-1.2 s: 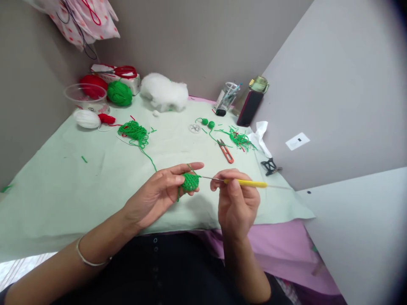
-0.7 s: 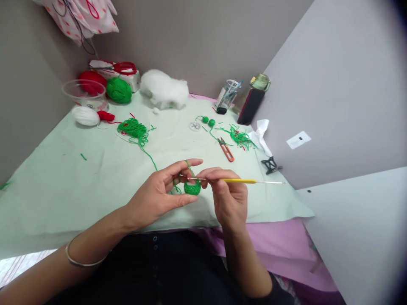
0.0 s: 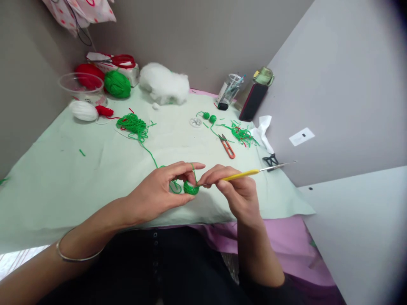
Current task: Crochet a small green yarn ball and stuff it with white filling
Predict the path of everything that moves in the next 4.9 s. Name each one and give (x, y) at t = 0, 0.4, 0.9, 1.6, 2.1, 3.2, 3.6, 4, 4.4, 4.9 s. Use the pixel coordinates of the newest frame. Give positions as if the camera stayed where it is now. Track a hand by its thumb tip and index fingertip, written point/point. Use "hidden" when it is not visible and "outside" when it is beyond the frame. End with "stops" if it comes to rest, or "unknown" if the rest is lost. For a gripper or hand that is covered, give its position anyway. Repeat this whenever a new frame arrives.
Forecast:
yellow-handled crochet hook: (239, 176) (231, 195) (236, 199) (237, 178) (236, 178) (231, 173) (231, 172) (237, 174) (235, 173) (231, 209)
left hand: (195, 195)/(196, 187) (196, 190)/(200, 165) (198, 183)/(201, 163) (196, 195)/(207, 167) (197, 200)/(206, 169) (201, 202)/(206, 178) (197, 199)/(201, 187) (194, 202)/(192, 199) (195, 203)/(193, 198) (197, 195)/(202, 175)
right hand: (216, 181)/(205, 185) (205, 189)/(194, 187) (209, 187)/(205, 182) (219, 178)/(211, 179) (219, 179)/(211, 181) (221, 172)/(213, 178) (220, 175)/(211, 181) (221, 181)/(210, 186) (219, 181)/(209, 186) (206, 197)/(194, 196)

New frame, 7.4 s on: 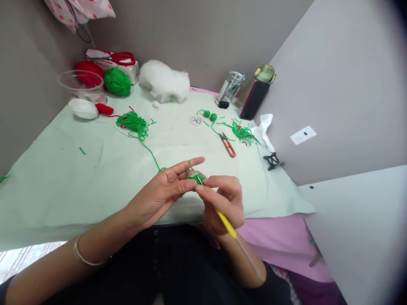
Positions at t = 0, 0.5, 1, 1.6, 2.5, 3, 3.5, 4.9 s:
yellow-handled crochet hook: (224, 220) (245, 181) (241, 183) (236, 186) (232, 172) (235, 204) (239, 203) (234, 186)
small green crocheted ball: (196, 180) (188, 187) (187, 193) (195, 188) (193, 192) (190, 189) (190, 185) (194, 189)
left hand: (202, 181)/(206, 160) (192, 185)/(206, 169) (190, 181)/(211, 180) (205, 195)/(206, 169) (200, 195)/(209, 173) (199, 191)/(204, 167) (194, 183)/(199, 163) (197, 189)/(202, 175)
right hand: (200, 190)/(197, 186) (227, 180)/(220, 180) (225, 182)/(217, 183) (215, 183)/(208, 182) (220, 175)/(213, 180) (209, 195)/(197, 193) (218, 190)/(209, 184) (214, 182)/(207, 181)

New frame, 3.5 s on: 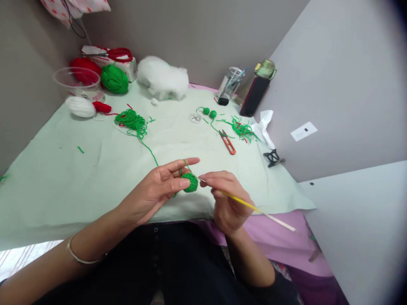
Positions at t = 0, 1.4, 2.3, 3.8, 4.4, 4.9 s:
yellow-handled crochet hook: (238, 200) (234, 183) (230, 204) (237, 176) (228, 203) (229, 176)
small green crocheted ball: (189, 182) (193, 186) (189, 185) (182, 187) (192, 190) (189, 186)
left hand: (193, 180)/(198, 160) (196, 186)/(201, 172) (197, 186)/(199, 165) (186, 176)/(203, 173) (202, 200)/(205, 168) (198, 194)/(201, 162)
right hand: (217, 187)/(208, 181) (213, 180)/(206, 178) (201, 192)/(191, 188) (221, 174)/(212, 176) (205, 186)/(198, 183) (212, 176)/(205, 177)

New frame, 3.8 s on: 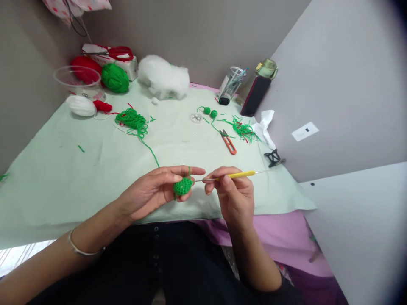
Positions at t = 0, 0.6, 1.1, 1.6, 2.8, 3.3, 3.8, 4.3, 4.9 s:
yellow-handled crochet hook: (238, 175) (229, 203) (231, 175) (219, 211) (233, 216) (244, 200) (237, 177) (241, 179) (232, 185)
small green crocheted ball: (183, 186) (193, 190) (190, 185) (187, 179) (191, 177) (191, 180) (185, 187) (184, 188) (193, 185)
left hand: (187, 176)/(204, 172) (203, 199)/(206, 167) (199, 193)/(202, 162) (193, 184)/(198, 162) (195, 175)/(205, 163) (196, 178)/(203, 162) (191, 177)/(203, 176) (190, 175)/(207, 176) (202, 194)/(207, 167)
right hand: (222, 174)/(213, 176) (206, 186)/(199, 182) (213, 176)/(206, 176) (199, 190)/(190, 185) (202, 191)/(195, 187) (219, 191)/(209, 186) (223, 177)/(218, 179) (224, 179)/(217, 180) (212, 181)/(205, 179)

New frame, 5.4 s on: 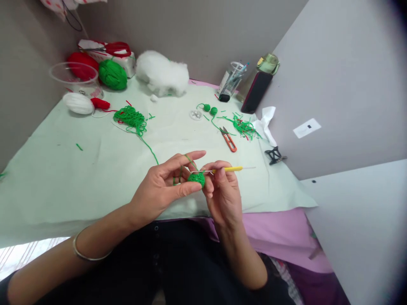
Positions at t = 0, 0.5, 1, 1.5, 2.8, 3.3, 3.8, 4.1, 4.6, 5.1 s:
yellow-handled crochet hook: (228, 169) (229, 168) (235, 165) (233, 175) (211, 225) (244, 197) (240, 179) (234, 183) (230, 181) (233, 176)
small green crocheted ball: (196, 180) (190, 179) (189, 181) (188, 183) (197, 180) (191, 181) (185, 183) (192, 185) (191, 186) (195, 187)
left hand: (202, 184)/(206, 153) (196, 182)/(200, 154) (195, 185)/(204, 160) (193, 187)/(204, 166) (199, 182)/(203, 163) (198, 184)/(203, 160) (188, 176)/(201, 171) (196, 189)/(205, 166) (202, 196)/(203, 163) (202, 197)/(208, 164)
right hand: (221, 167)/(216, 167) (213, 166)/(206, 168) (219, 169)/(209, 172) (213, 179)/(200, 180) (202, 193)/(191, 188) (221, 187)/(213, 183) (225, 176)/(219, 177) (216, 181)/(208, 177) (212, 179)/(204, 179) (218, 175)/(209, 178)

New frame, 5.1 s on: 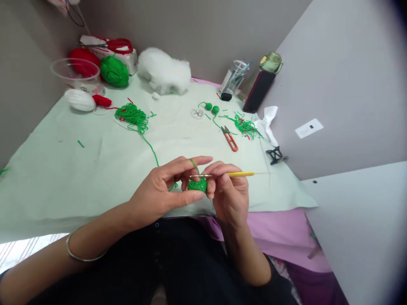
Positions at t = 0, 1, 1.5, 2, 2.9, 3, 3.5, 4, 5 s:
yellow-handled crochet hook: (237, 175) (235, 163) (231, 212) (236, 211) (238, 186) (233, 190) (236, 169) (240, 185) (239, 169)
small green crocheted ball: (197, 185) (188, 183) (188, 176) (191, 179) (195, 182) (194, 184) (190, 185) (189, 184) (193, 188)
left hand: (204, 195)/(211, 162) (196, 190)/(205, 161) (199, 180)/(196, 150) (198, 177)/(202, 156) (200, 187)/(208, 162) (203, 193)/(207, 161) (201, 193)/(206, 163) (202, 190)/(205, 165) (208, 199)/(212, 165)
right hand: (221, 174)/(212, 176) (219, 169)/(208, 173) (199, 191)/(190, 186) (206, 187)/(197, 179) (216, 181)/(209, 177) (209, 182)/(200, 179) (221, 170)/(211, 175) (214, 185)/(202, 184) (227, 172)/(217, 178)

